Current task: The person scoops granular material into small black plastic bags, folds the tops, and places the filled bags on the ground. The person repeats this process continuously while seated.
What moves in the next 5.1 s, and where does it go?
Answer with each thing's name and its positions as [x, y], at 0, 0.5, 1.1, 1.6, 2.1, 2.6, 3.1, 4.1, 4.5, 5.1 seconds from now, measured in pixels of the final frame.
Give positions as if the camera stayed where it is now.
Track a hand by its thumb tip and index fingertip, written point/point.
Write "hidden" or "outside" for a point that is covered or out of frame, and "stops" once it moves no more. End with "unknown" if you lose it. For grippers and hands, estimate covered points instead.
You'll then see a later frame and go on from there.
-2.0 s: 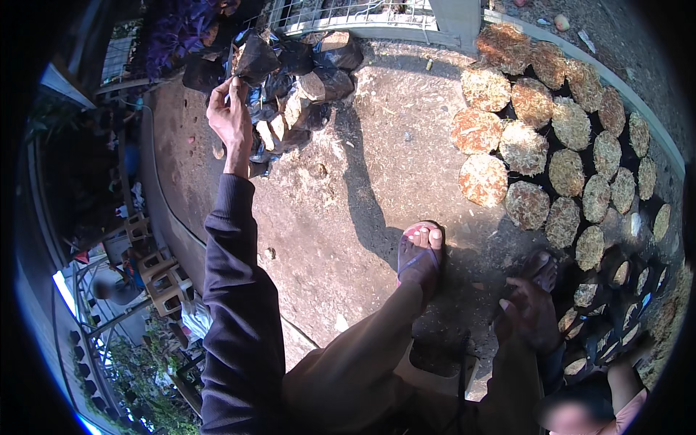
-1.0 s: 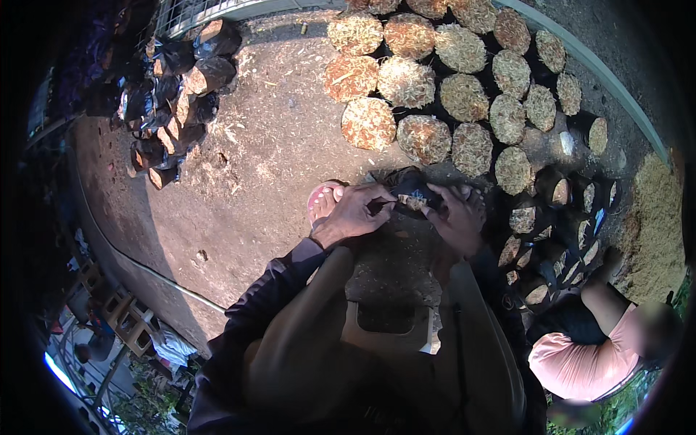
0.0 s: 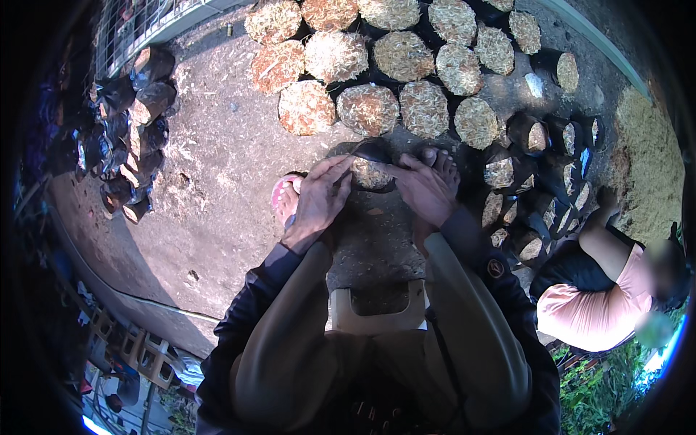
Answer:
partly filled black plastic bag: [372, 169] [372, 168] [393, 186] [590, 175] [587, 160] [579, 165] [589, 170] stops
full black plastic bag of husks: [563, 70] [563, 70] [563, 70] [563, 70] [563, 70] [563, 70] [563, 70] [557, 59] [556, 13] outside
left hand: [349, 179]/[353, 156] [351, 180]/[355, 156] [359, 205]/[360, 182] [340, 203]/[340, 182] [339, 198]/[340, 179] [338, 198]/[338, 180] [339, 199]/[338, 180] [316, 204]/[311, 196] [318, 206]/[314, 200] [318, 206]/[316, 204]
right hand: [399, 181]/[387, 158] [398, 174]/[402, 150] [426, 200]/[414, 176] [595, 206]/[597, 184] [592, 186]/[591, 177] [579, 187]/[580, 180] [592, 146]/[616, 146] [537, 63]/[563, 54] [536, 19]/[566, 8] [506, 8]/outside

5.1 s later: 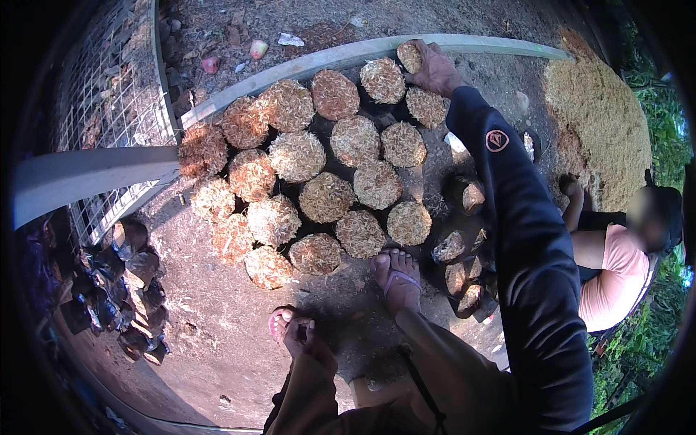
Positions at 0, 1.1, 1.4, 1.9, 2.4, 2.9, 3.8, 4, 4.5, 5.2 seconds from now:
partly filled black plastic bag: hidden [105, 269] [105, 269] [107, 260] [103, 269] [217, 331] [349, 292] [349, 292] [349, 292] [405, 277]
left hand: [311, 322]/[308, 321] [265, 311]/[266, 308] [171, 303]/[176, 299] [116, 268]/[114, 268] [108, 283]/[116, 293] [210, 353]/[213, 357] [330, 297]/[322, 299] [328, 294]/[322, 296] [328, 294]/[323, 295] [319, 316]/[319, 309]
right hand: [404, 78]/[413, 41] [459, 224]/[456, 207] [373, 319]/[365, 307] [364, 319]/[356, 304] [369, 320]/[359, 302] [368, 311]/[362, 290] [375, 288]/[365, 269] [372, 290]/[362, 269] [374, 288]/[365, 266] [443, 267]/[423, 244]

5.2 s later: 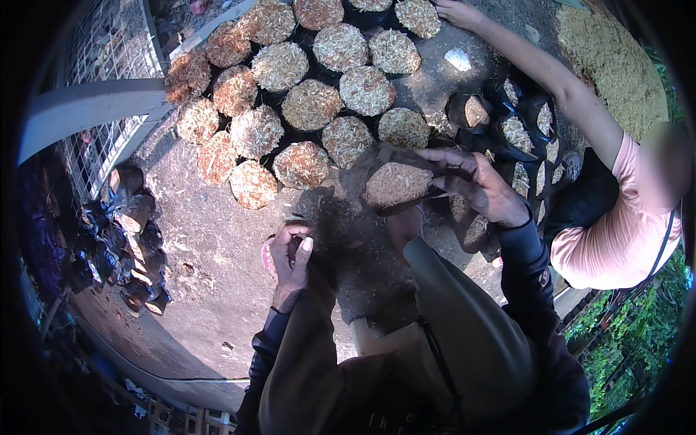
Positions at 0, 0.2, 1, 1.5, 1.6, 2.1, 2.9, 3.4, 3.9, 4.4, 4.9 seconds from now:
partly filled black plastic bag: [395, 183] [450, 98] [493, 71] [518, 46] [523, 52] [525, 75] [520, 77] [523, 72] [527, 72] [516, 73] [516, 73]
left hand: [308, 240]/[309, 232] [307, 236]/[310, 231] [305, 234]/[309, 233] [307, 233]/[309, 235] [307, 233]/[309, 235] [308, 234]/[310, 237] [308, 234]/[311, 237] [307, 233]/[308, 236] [309, 231]/[312, 234] [191, 236]/[197, 231] [146, 219]/[150, 214]
right hand: [443, 182]/[420, 154] [485, 119]/[474, 92] [516, 102]/[510, 82] [531, 64]/[526, 60] [538, 68]/[532, 65] [541, 82]/[537, 81] [534, 75]/[533, 73] [532, 73]/[532, 71] [532, 68]/[539, 61] [382, 215]/[373, 204] [351, 249]/[340, 230]

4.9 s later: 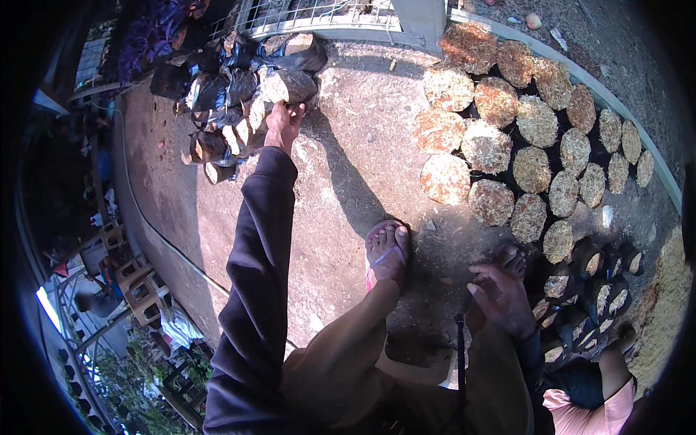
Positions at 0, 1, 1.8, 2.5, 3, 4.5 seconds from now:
partly filled black plastic bag: [288, 87] [408, 230] [471, 254] [473, 252] stops
left hand: [280, 98]/[286, 97] [364, 232]/[360, 237] [441, 249]/[434, 246] [442, 249]/[445, 243] [441, 262]/[456, 238] [438, 264]/[456, 237]
right hand: [472, 290]/[475, 270] [461, 279]/[466, 255] [481, 273]/[482, 255] [482, 272]/[481, 253] [478, 278]/[471, 253] [483, 273]/[488, 258]

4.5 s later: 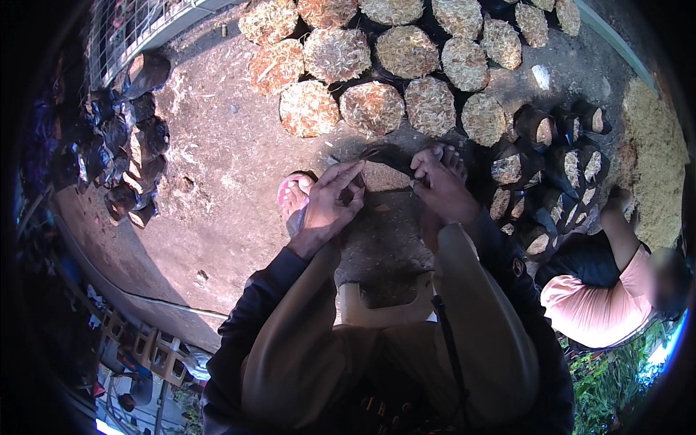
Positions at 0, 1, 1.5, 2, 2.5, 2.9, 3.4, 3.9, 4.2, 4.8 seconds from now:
partly filled black plastic bag: [386, 171] [386, 179] [482, 193] [580, 107] [558, 100] [560, 99] [559, 93] [553, 98] [553, 98] [558, 102]
left hand: [358, 198]/[363, 162] [362, 204]/[369, 174] [336, 203]/[327, 177] [336, 204]/[331, 187] [338, 202]/[335, 188] [340, 203]/[335, 190] [338, 201]/[334, 189] [336, 202]/[332, 194] [341, 201]/[337, 193] [285, 173]/[280, 168]
right hand: [416, 186]/[414, 168] [412, 185]/[402, 162] [508, 204]/[494, 170] [580, 125]/[579, 109] [561, 119]/[562, 104] [559, 118]/[569, 106] [537, 96]/[551, 71] [541, 100]/[558, 90] [541, 98]/[557, 87] [575, 97]/[594, 90]

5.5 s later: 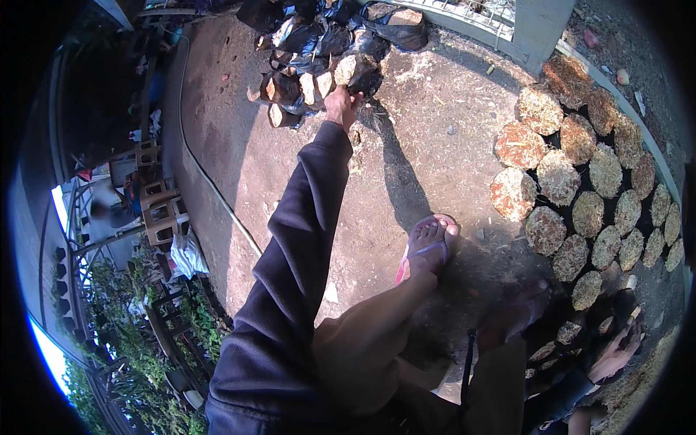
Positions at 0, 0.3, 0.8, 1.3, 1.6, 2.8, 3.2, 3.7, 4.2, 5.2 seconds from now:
partly filled black plastic bag: [356, 73] [358, 76] [369, 117] [467, 239] [502, 272] [506, 271] [504, 275] [509, 276] [506, 275] [505, 287]
left hand: [350, 84]/[347, 88] [346, 89]/[347, 94] [352, 137]/[352, 144] [430, 233]/[424, 237] [469, 259]/[466, 255] [485, 264]/[479, 258] [486, 265]/[480, 259] [485, 266]/[478, 261] [484, 267]/[477, 261] [473, 282]/[464, 277]
right hand: [630, 326]/[636, 321] [628, 328]/[634, 321] [631, 328]/[637, 320] [502, 298]/[512, 276] [505, 287]/[515, 269] [513, 288]/[518, 274] [500, 299]/[497, 273] [512, 294]/[518, 280] [509, 293]/[521, 279] [505, 307]/[506, 279]

